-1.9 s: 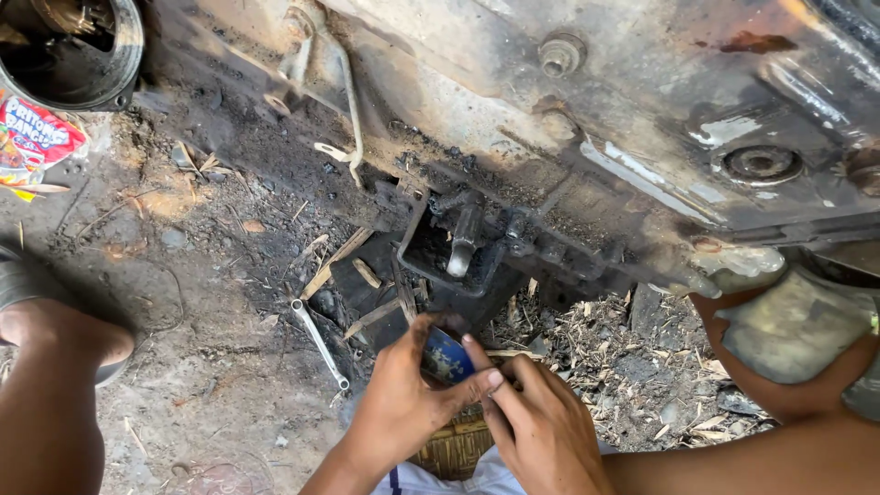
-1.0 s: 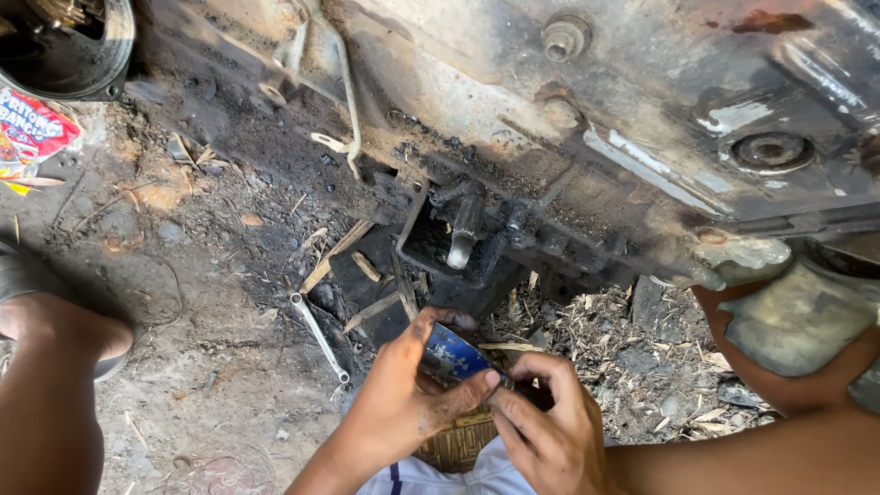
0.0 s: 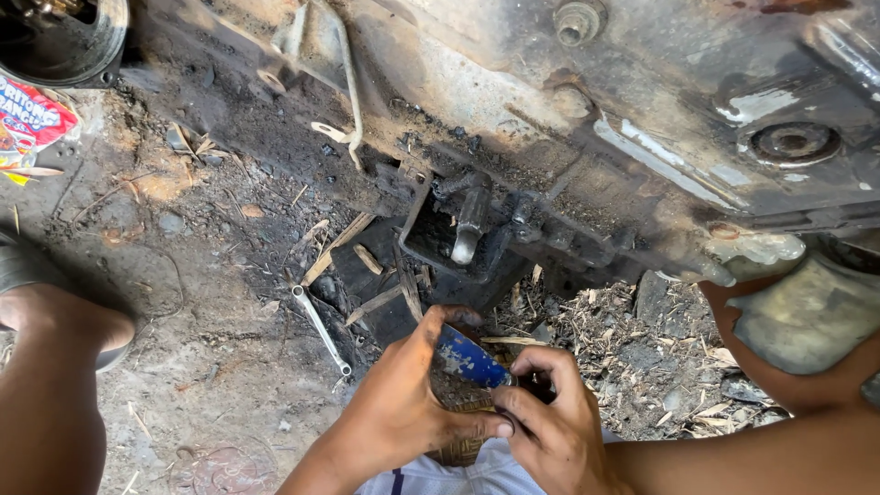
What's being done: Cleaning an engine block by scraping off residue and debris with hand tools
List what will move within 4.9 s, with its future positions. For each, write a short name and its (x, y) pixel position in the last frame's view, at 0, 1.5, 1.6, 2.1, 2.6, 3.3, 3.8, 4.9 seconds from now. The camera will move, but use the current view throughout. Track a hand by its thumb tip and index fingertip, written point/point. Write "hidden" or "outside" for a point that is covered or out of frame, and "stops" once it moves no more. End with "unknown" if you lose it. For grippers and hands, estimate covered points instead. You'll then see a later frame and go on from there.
metal scraper with worn blue blade: (478, 364) (482, 335) (483, 334) (493, 325) (511, 326) (516, 329) (515, 323) (483, 317)
left hand: (504, 443)/(480, 333) (463, 325)/(468, 328) (473, 326)/(472, 335) (498, 322)/(488, 341) (506, 322)/(507, 342) (510, 321)/(515, 348) (508, 319)/(511, 350) (486, 318)/(487, 336)
right hand: (498, 415)/(496, 399) (488, 364)/(484, 366) (490, 362)/(491, 351) (507, 365)/(514, 348) (524, 358)/(529, 362) (531, 352)/(543, 372) (529, 346)/(545, 362) (495, 345)/(507, 372)

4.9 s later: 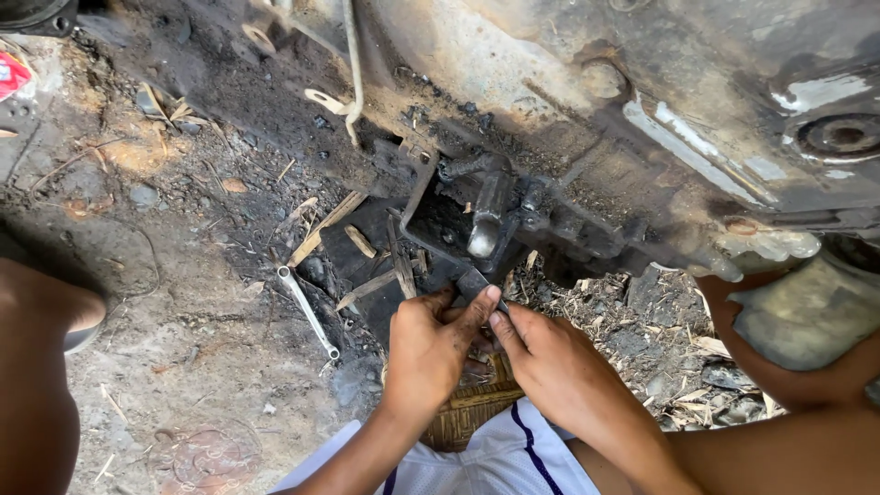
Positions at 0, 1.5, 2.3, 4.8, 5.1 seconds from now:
metal scraper with worn blue blade: (487, 297) (450, 284) (408, 247) (509, 237) (517, 253)
left hand: (491, 299)/(490, 316) (439, 276)/(439, 303) (396, 243)/(395, 262) (392, 324)/(393, 301) (402, 336)/(409, 294)
right hand: (498, 326)/(507, 353) (448, 305)/(447, 331) (408, 268)/(410, 308) (550, 293)/(546, 253) (546, 297)/(549, 271)

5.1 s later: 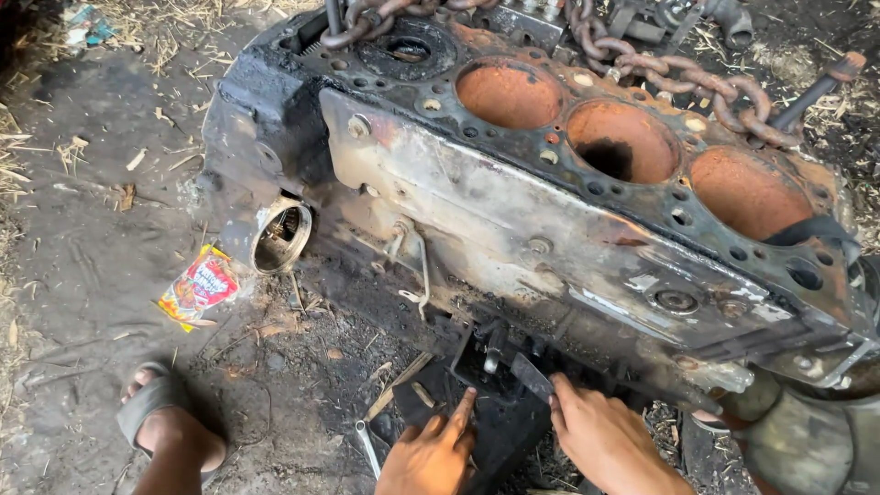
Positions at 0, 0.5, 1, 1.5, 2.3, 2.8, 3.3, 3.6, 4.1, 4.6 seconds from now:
metal scraper with worn blue blade: (536, 381) (537, 393) (561, 374) (552, 368) (552, 366) (549, 366) (546, 373) (543, 374) (542, 379) (518, 425)
left hand: (464, 455)/(467, 423) (459, 455)/(463, 440) (460, 454)/(463, 429) (458, 459)/(466, 417) (456, 449)/(459, 423) (457, 448)/(459, 421) (460, 444)/(461, 420) (465, 435)/(465, 413) (463, 442)/(462, 419) (462, 441)/(462, 410)
right hand: (560, 409)/(560, 394) (552, 424)/(549, 376) (589, 407)/(580, 379) (557, 382)/(567, 394) (555, 376)/(569, 382) (553, 375)/(567, 373) (550, 379)/(561, 382) (542, 384)/(553, 379) (539, 389)/(551, 394) (525, 421)/(530, 421)

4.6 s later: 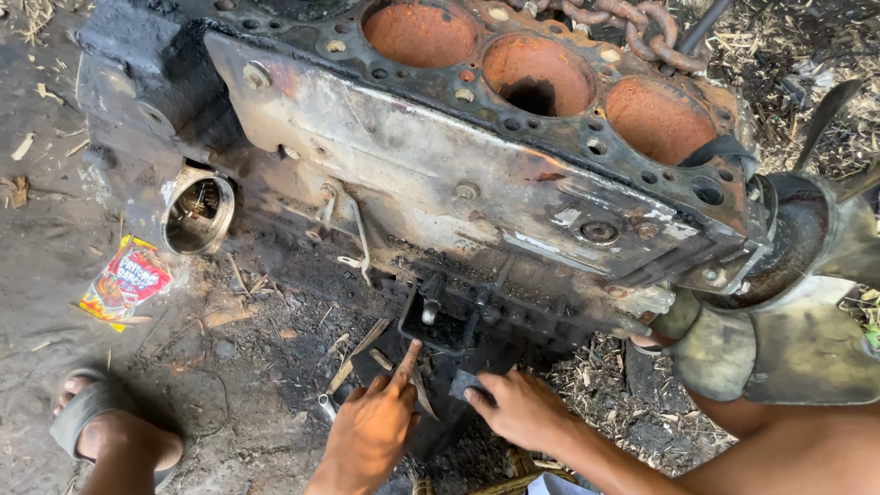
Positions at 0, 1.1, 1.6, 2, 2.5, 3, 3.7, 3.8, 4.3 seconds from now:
metal scraper with worn blue blade: (469, 388) (472, 372) (497, 396) (484, 395) (501, 349) (496, 339) stops
left hand: (413, 413)/(411, 383) (410, 417)/(405, 398) (424, 423)/(414, 381) (427, 397)/(426, 364) (411, 387)/(412, 345) (395, 383)/(396, 332) (408, 381)/(404, 327) (406, 378)/(409, 335) (406, 376)/(404, 324)
right hand: (474, 382)/(481, 381) (474, 373)/(473, 382) (489, 399)/(474, 353) (507, 426)/(483, 366) (533, 353)/(507, 341) (531, 344)/(509, 334) (510, 342)/(500, 333) stops

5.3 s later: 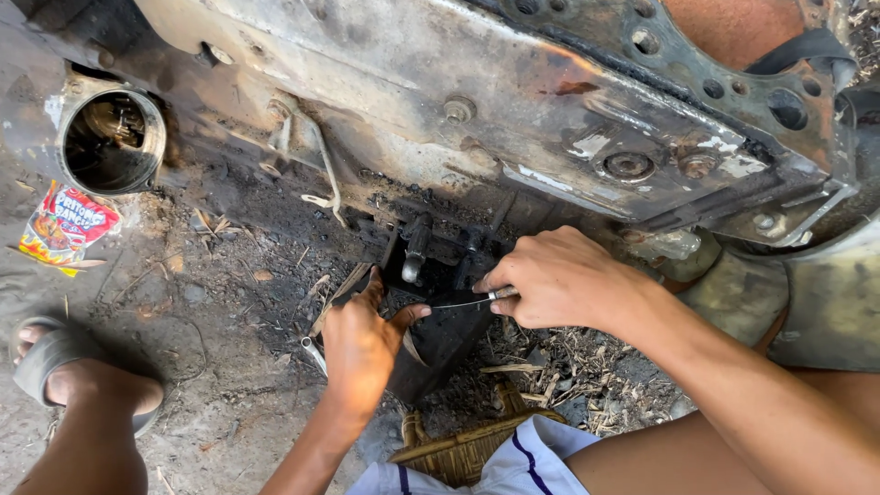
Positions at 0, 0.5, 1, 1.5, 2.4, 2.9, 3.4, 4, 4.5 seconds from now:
metal scraper with worn blue blade: (485, 297) (481, 304) (480, 296) (479, 303) (500, 331) (483, 313) (487, 296) (481, 295) (468, 293)
left hand: (418, 304)/(383, 274) (392, 301)/(388, 282) (398, 303)/(384, 278) (418, 298)/(416, 315) (392, 335)/(402, 322) (375, 324)/(371, 297) (423, 311)/(392, 255) (434, 311)/(389, 269) (423, 302)/(388, 265)
right hand: (511, 305)/(487, 290) (513, 307)/(484, 295) (509, 306)/(483, 289) (495, 312)/(488, 301) (528, 338)/(506, 310) (518, 327)/(492, 305) (513, 301)/(493, 294) (499, 302)/(483, 294) (488, 309)/(470, 298)

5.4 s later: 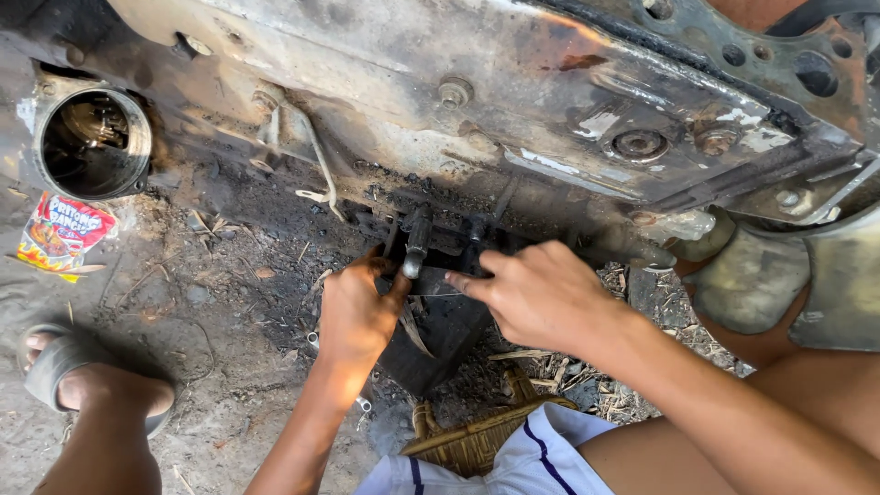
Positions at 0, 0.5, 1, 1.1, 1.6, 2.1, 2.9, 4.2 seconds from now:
metal scraper with worn blue blade: (447, 285) (471, 300) (476, 287) (475, 285) (460, 286) (444, 286) (427, 283) (420, 278)
left hand: (410, 277)/(403, 275) (369, 312)/(367, 296) (447, 312)/(396, 257) (443, 307)/(392, 258) (429, 295)/(393, 269) (416, 297)/(389, 265) (399, 295)/(384, 269) (386, 293)/(379, 267)
right hand: (493, 294)/(464, 287) (503, 316)/(489, 302) (492, 293)/(490, 286) (491, 292)/(488, 283) (476, 292)/(473, 283) (463, 285)/(467, 282) (452, 277)/(464, 275) (464, 293)/(432, 265)

